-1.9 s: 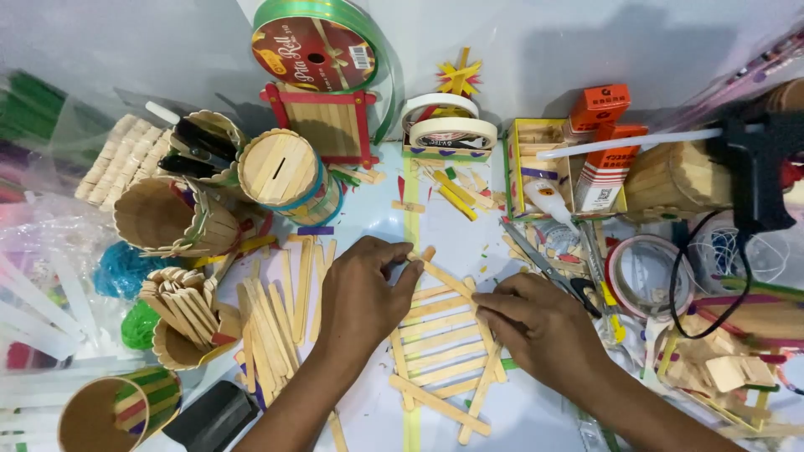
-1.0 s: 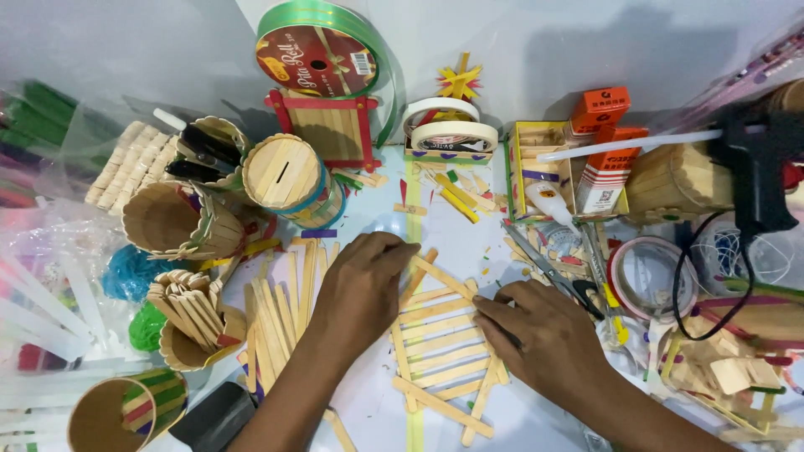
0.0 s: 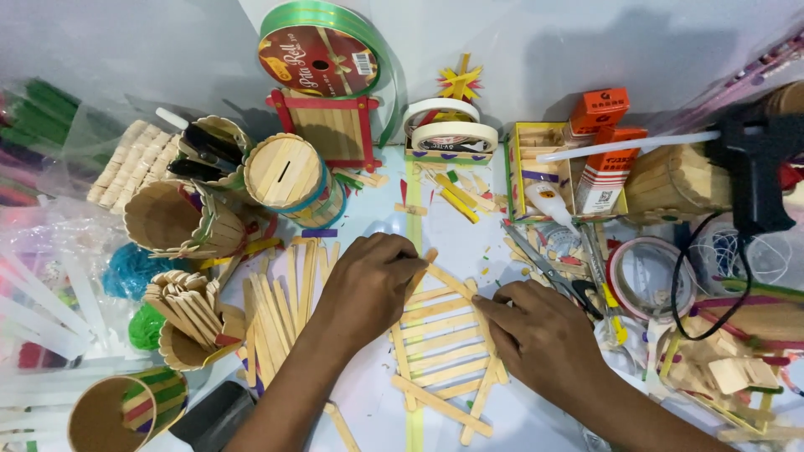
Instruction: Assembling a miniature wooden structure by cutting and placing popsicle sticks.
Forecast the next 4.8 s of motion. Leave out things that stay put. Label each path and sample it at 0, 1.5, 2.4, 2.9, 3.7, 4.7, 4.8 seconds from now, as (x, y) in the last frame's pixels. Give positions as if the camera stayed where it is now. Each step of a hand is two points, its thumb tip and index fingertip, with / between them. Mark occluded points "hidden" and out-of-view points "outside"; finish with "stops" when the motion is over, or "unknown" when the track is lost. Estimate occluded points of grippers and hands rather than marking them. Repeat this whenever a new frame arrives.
hexagonal slatted popsicle stick structure: (445, 343) (446, 343) (446, 343) (463, 334) (463, 351) stops
left hand: (432, 262)/(424, 268) (420, 275)/(417, 279) (419, 289)/(397, 285) (434, 279)/(420, 278) (436, 281)/(437, 278) (437, 284)/(434, 293) (438, 284)/(434, 293)
right hand: (485, 313)/(476, 301) (483, 314)/(475, 301) (482, 317)/(485, 289) (502, 301)/(492, 311) (500, 319)/(508, 336) (502, 321)/(494, 328) (502, 321)/(497, 329)

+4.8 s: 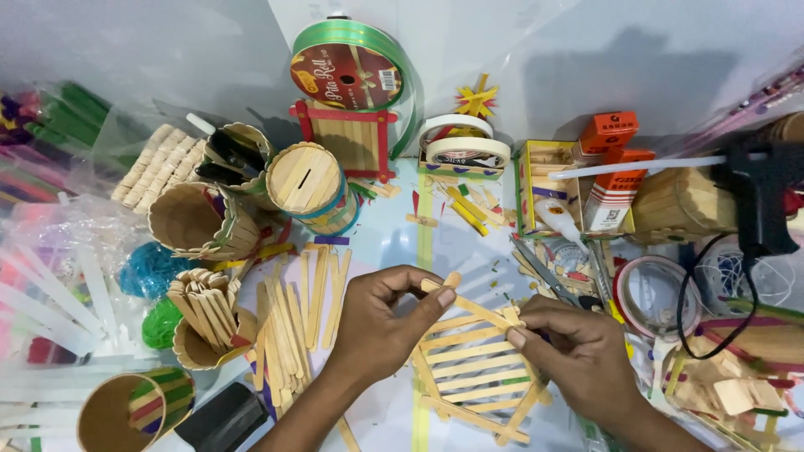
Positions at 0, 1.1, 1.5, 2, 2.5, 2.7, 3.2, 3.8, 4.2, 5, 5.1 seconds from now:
hexagonal slatted popsicle stick structure: (476, 363) (476, 361) (476, 361) (482, 362) (481, 355) (472, 326) (453, 283) (443, 269) (460, 288) (452, 270) (463, 270)
left hand: (451, 291)/(447, 300) (447, 285)/(445, 295) (443, 284)/(436, 300) (444, 289)/(442, 298) (440, 285)/(441, 295) (415, 268)/(414, 279) (364, 245)/(372, 246) (342, 242)/(352, 240) (360, 245)/(368, 243) (345, 244)/(359, 244) (348, 255)/(351, 239)
right hand: (512, 330)/(507, 339) (509, 323)/(506, 337) (509, 320)/(501, 325) (512, 320)/(506, 327) (512, 313)/(509, 327) (530, 305)/(517, 290) (572, 270)/(562, 279) (560, 297)/(542, 273) (539, 314)/(533, 241) (535, 327)/(524, 295) (549, 308)/(539, 316)

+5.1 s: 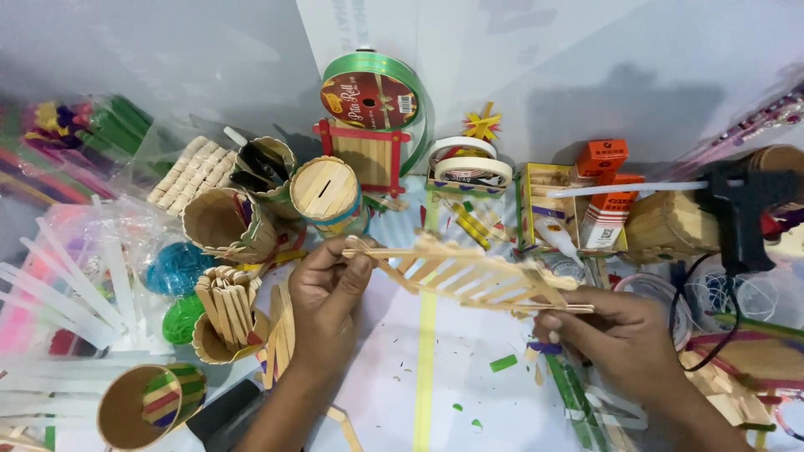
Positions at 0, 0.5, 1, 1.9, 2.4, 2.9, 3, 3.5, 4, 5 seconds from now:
hexagonal slatted popsicle stick structure: (467, 276) (477, 281) (460, 293) (449, 300) (444, 301) (450, 300) (454, 295) (468, 283) (467, 283) (466, 274)
left hand: (363, 258)/(366, 244) (399, 270)/(382, 210) (433, 290)/(386, 228) (407, 276)/(406, 282) (409, 278)/(402, 276) (403, 274)/(403, 268) (403, 273)/(402, 266) (392, 261)/(397, 277) (396, 269)/(386, 294) (393, 268)/(387, 286)
right hand: (546, 315)/(537, 323) (575, 303)/(561, 275) (556, 299)/(525, 285) (543, 304)/(508, 277) (449, 364)/(448, 300) (510, 298)/(517, 250) (518, 294)/(519, 259) (544, 280)/(549, 300) (548, 282)/(544, 293) (555, 278)/(547, 288)

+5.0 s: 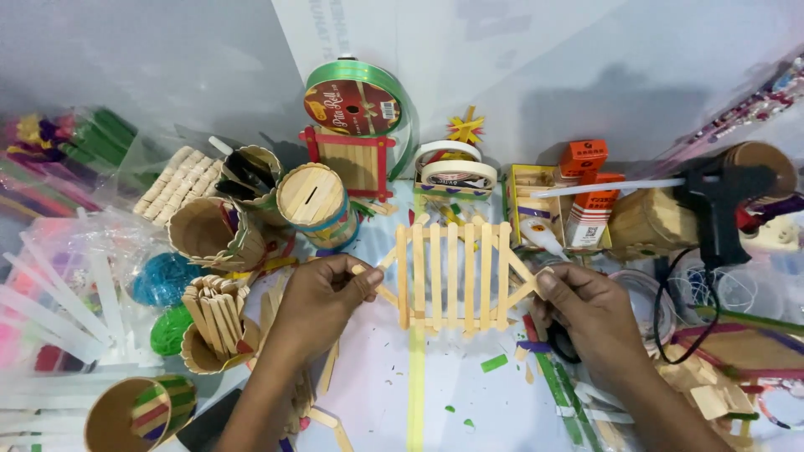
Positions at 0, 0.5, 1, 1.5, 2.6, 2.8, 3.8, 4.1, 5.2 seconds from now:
hexagonal slatted popsicle stick structure: (452, 276) (460, 286) (454, 297) (458, 290) (453, 301) (452, 300) (452, 297) stops
left hand: (379, 271)/(375, 290) (388, 290)/(384, 282) (396, 302)/(391, 293) (385, 289)/(380, 279) (385, 294)/(357, 323) (385, 295)/(357, 322) (378, 292)/(363, 314) (378, 290)/(367, 311) (379, 290)/(370, 309)
right hand: (540, 278)/(532, 287) (538, 283)/(534, 296) (530, 287)/(532, 311) (538, 283)/(534, 299) (522, 292)/(540, 317) (521, 292)/(538, 317) (526, 289)/(537, 314) stops

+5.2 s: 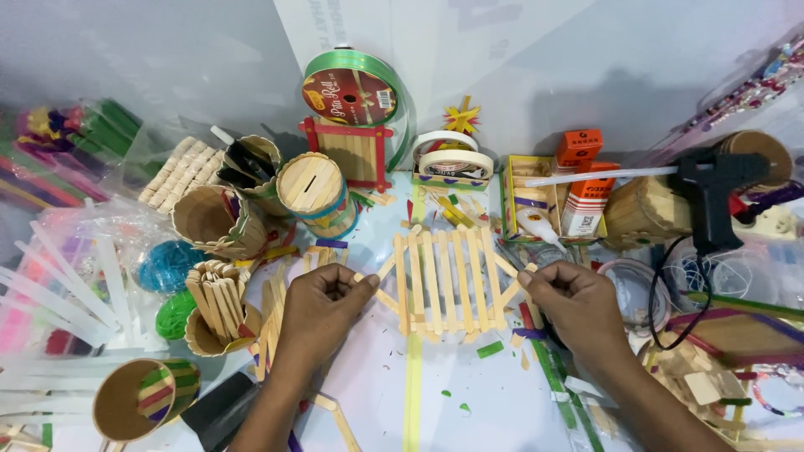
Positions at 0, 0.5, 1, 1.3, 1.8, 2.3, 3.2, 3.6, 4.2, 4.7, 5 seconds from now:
hexagonal slatted popsicle stick structure: (448, 281) (451, 277) (450, 316) (452, 324) (429, 268) (448, 287) (445, 281) (443, 285) (440, 290) stops
left hand: (376, 277)/(366, 296) (378, 278)/(366, 298) (393, 293)/(399, 285) (411, 309)/(404, 309) (439, 325)/(375, 322) (385, 288)/(400, 260) (365, 271)/(356, 247) (363, 270)/(357, 254) (364, 275)/(363, 262) (372, 281)/(366, 266) (372, 283)/(367, 271)
right hand: (523, 276)/(534, 299) (529, 267)/(527, 283) (522, 276)/(521, 296) (523, 274)/(515, 296) (484, 336)/(475, 323) (509, 298)/(501, 292) (526, 279)/(520, 248) (527, 277)/(521, 255) (517, 287)/(510, 263) (513, 297)/(504, 277) (510, 297)/(504, 279)

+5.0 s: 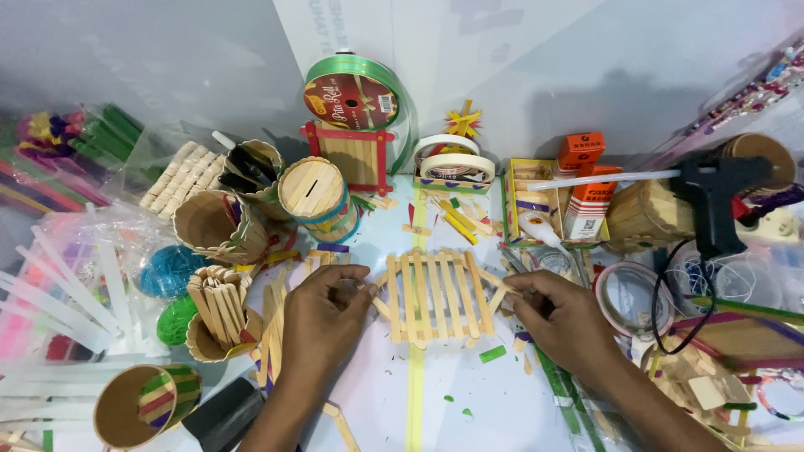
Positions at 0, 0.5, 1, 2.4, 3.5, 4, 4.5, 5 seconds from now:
left hand: (374, 287)/(369, 275) (369, 291)/(371, 276) (371, 294)/(373, 277) (360, 290)/(359, 262) (363, 299)/(354, 259) (360, 292)/(360, 260) (364, 290)/(372, 279) (373, 285)/(378, 269)
right hand: (512, 301)/(506, 283) (513, 301)/(510, 282) (515, 305)/(510, 284) (515, 302)/(513, 279) (515, 296)/(514, 269) (518, 296)/(519, 270) (520, 296)/(527, 263) (525, 283)/(520, 297)

